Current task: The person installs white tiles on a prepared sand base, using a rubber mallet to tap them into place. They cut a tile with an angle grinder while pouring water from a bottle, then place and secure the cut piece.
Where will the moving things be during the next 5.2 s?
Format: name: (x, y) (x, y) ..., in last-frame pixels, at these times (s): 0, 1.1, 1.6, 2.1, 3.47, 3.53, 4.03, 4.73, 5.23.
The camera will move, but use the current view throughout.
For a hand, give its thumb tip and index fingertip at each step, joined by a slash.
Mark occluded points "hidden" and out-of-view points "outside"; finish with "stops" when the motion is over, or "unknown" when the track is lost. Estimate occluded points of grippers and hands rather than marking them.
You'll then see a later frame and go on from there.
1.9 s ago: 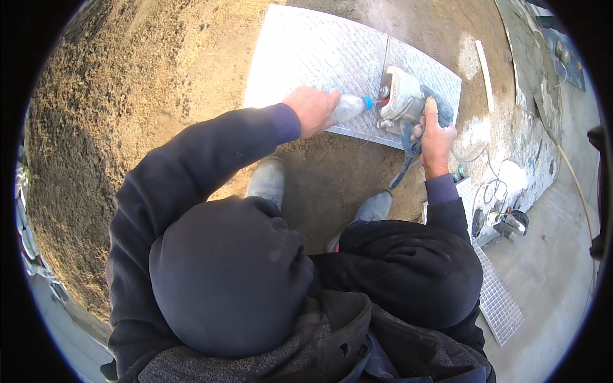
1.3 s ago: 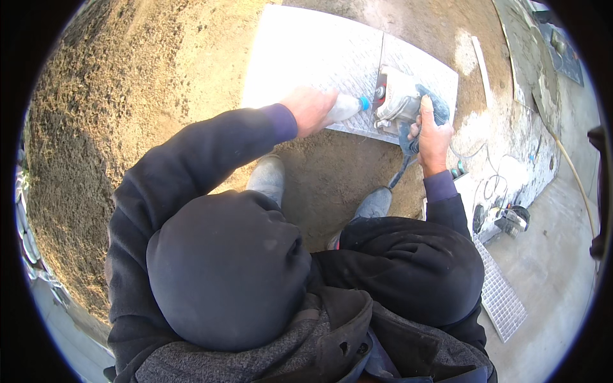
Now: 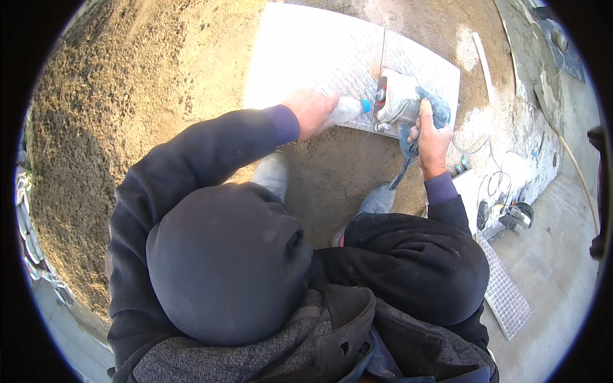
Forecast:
handheld electric tile cutter: (407, 103) (407, 111) (407, 113) (407, 115) (407, 121) (407, 121) (406, 122) (406, 123) (411, 126)
plastic water bottle with blue cap: (342, 110) (340, 119) (340, 120) (340, 120) (340, 130) (340, 130) (319, 99) (190, 55) (190, 55)
left hand: (334, 119)/(329, 103) (330, 127)/(327, 110) (327, 125)/(325, 113) (326, 125)/(324, 114) (327, 137)/(324, 120) (328, 139)/(326, 121) (304, 120)/(296, 79) (222, 97)/(204, 92) (248, 100)/(242, 98)
right hand: (424, 102)/(419, 110) (423, 112)/(418, 120) (422, 115)/(417, 120) (423, 119)/(416, 124) (422, 127)/(415, 127) (422, 126)/(415, 127) (421, 128)/(414, 132) (422, 129)/(415, 136) (431, 132)/(423, 141)

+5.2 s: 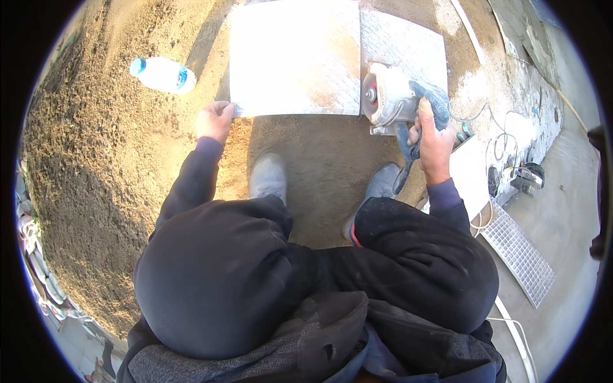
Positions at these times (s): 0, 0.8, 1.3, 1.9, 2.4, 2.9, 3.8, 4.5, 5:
left hand: (233, 106)/(227, 105) (231, 107)/(228, 108) (233, 106)/(228, 108) (234, 107)/(231, 108) (246, 108)/(233, 100) (243, 106)/(230, 107) (229, 118)/(218, 118) (233, 119)/(220, 122) (236, 118)/(221, 122)
right hand: (423, 103)/(417, 113) (419, 105)/(412, 110) (418, 104)/(411, 108) (413, 107)/(409, 105) (409, 109)/(407, 105) (423, 111)/(417, 112) (426, 106)/(415, 106) (416, 105)/(408, 117) (411, 105)/(404, 103)

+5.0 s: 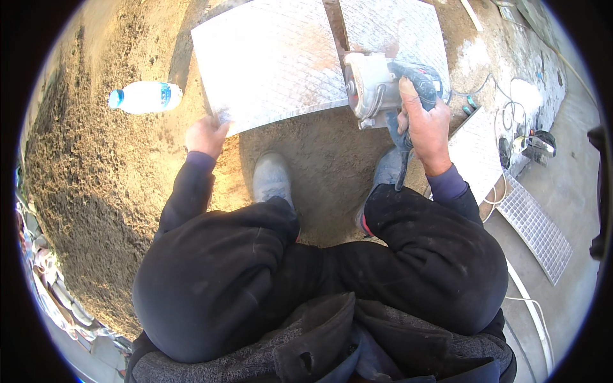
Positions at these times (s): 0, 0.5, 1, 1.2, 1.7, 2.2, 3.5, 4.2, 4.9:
handheld electric tile cutter: (386, 87) (383, 88) (381, 87) (379, 82) (378, 84) (393, 89) (491, 74) (486, 75) (492, 75)
left hand: (229, 124)/(216, 130) (231, 123)/(217, 129) (233, 122)/(218, 130) (233, 122)/(220, 129) (234, 122)/(221, 127) (233, 124)/(219, 130) (250, 80)/(240, 58) (479, 103)/(479, 93) (492, 137)/(499, 109)
right hand: (404, 82)/(398, 82) (403, 84)/(398, 83) (412, 85)/(407, 90) (417, 82)/(414, 94) (409, 86)/(406, 83) (405, 92)/(404, 82) (506, 88)/(495, 80) (504, 83)/(495, 81) (534, 133)/(531, 131)

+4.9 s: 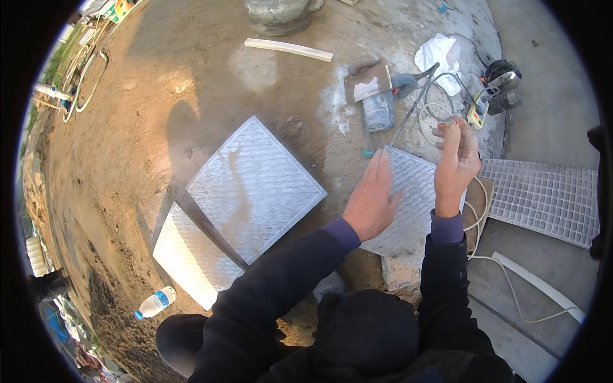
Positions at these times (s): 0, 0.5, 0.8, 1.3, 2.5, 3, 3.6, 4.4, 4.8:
white textured tile with dust stain: (193, 257) (193, 257) (193, 257) (193, 257) (189, 255) (178, 254) (163, 316) (178, 318) (170, 313)
left hand: (396, 191)/(382, 152) (196, 283)/(187, 263) (170, 301)/(165, 289) (199, 302)/(202, 301) (172, 280)/(180, 274) (125, 281)/(135, 268) (138, 340)/(136, 348) (170, 346)/(170, 352) (184, 347)/(180, 351)
right hand: (450, 126)/(450, 120) (370, 76)/(378, 61) (402, 87)/(412, 88) (298, 198)/(300, 192) (215, 274)/(226, 281) (245, 294)/(240, 276) (455, 221)/(463, 223) (452, 219)/(464, 229) (442, 210)/(448, 203)

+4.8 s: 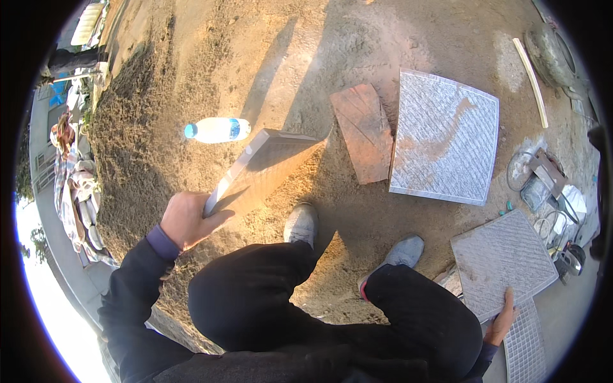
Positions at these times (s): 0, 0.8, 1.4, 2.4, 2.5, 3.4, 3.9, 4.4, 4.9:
white textured tile with dust stain: (261, 170) (175, 332) outside outside outside outside (224, 378) (198, 365) (182, 354)
white textured tile: (503, 262) (539, 316) (403, 177) (173, 297) (169, 298) (175, 326) (164, 331) (155, 320) (146, 315)
left hand: (227, 215)/(213, 213) (199, 364)/(199, 365) outside outside outside outside outside (198, 371)/(202, 373) (179, 359)/(183, 360)
right hand: (510, 290)/(508, 286) (541, 355)/(556, 335) outside/(397, 349) (153, 340)/(146, 326) (153, 339)/(146, 327) (176, 359)/(173, 352) (158, 352)/(155, 346) (153, 341)/(153, 337) (139, 328)/(138, 324)

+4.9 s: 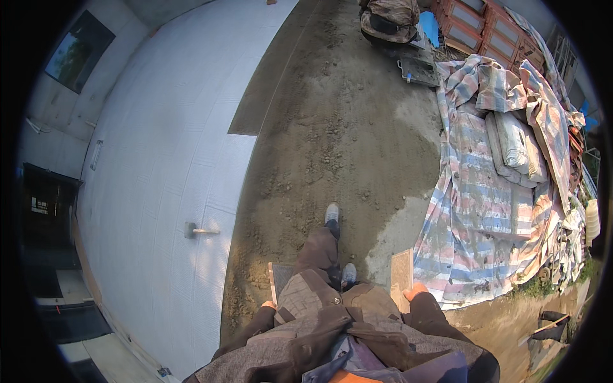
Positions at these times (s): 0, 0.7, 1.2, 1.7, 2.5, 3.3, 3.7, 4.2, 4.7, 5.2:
white textured tile with dust stain: (279, 281) (281, 136) (277, 82) (290, 33) outside outside outside outside outside outside
white textured tile: (401, 276) (392, 138) (368, 70) (362, 42) hidden hidden outside outside outside outside
left hand: (282, 306)/(276, 306) (280, 150)/(270, 157) (276, 90)/(270, 95) (284, 34)/(280, 38) outside outside outside outside outside outside
right hand: (404, 292)/(411, 291) (395, 151)/(402, 155) (373, 75)/(379, 79) (356, 43)/(361, 48) (395, 20)/(395, 17) outside/(417, 1) outside/(421, 1) outside outside outside

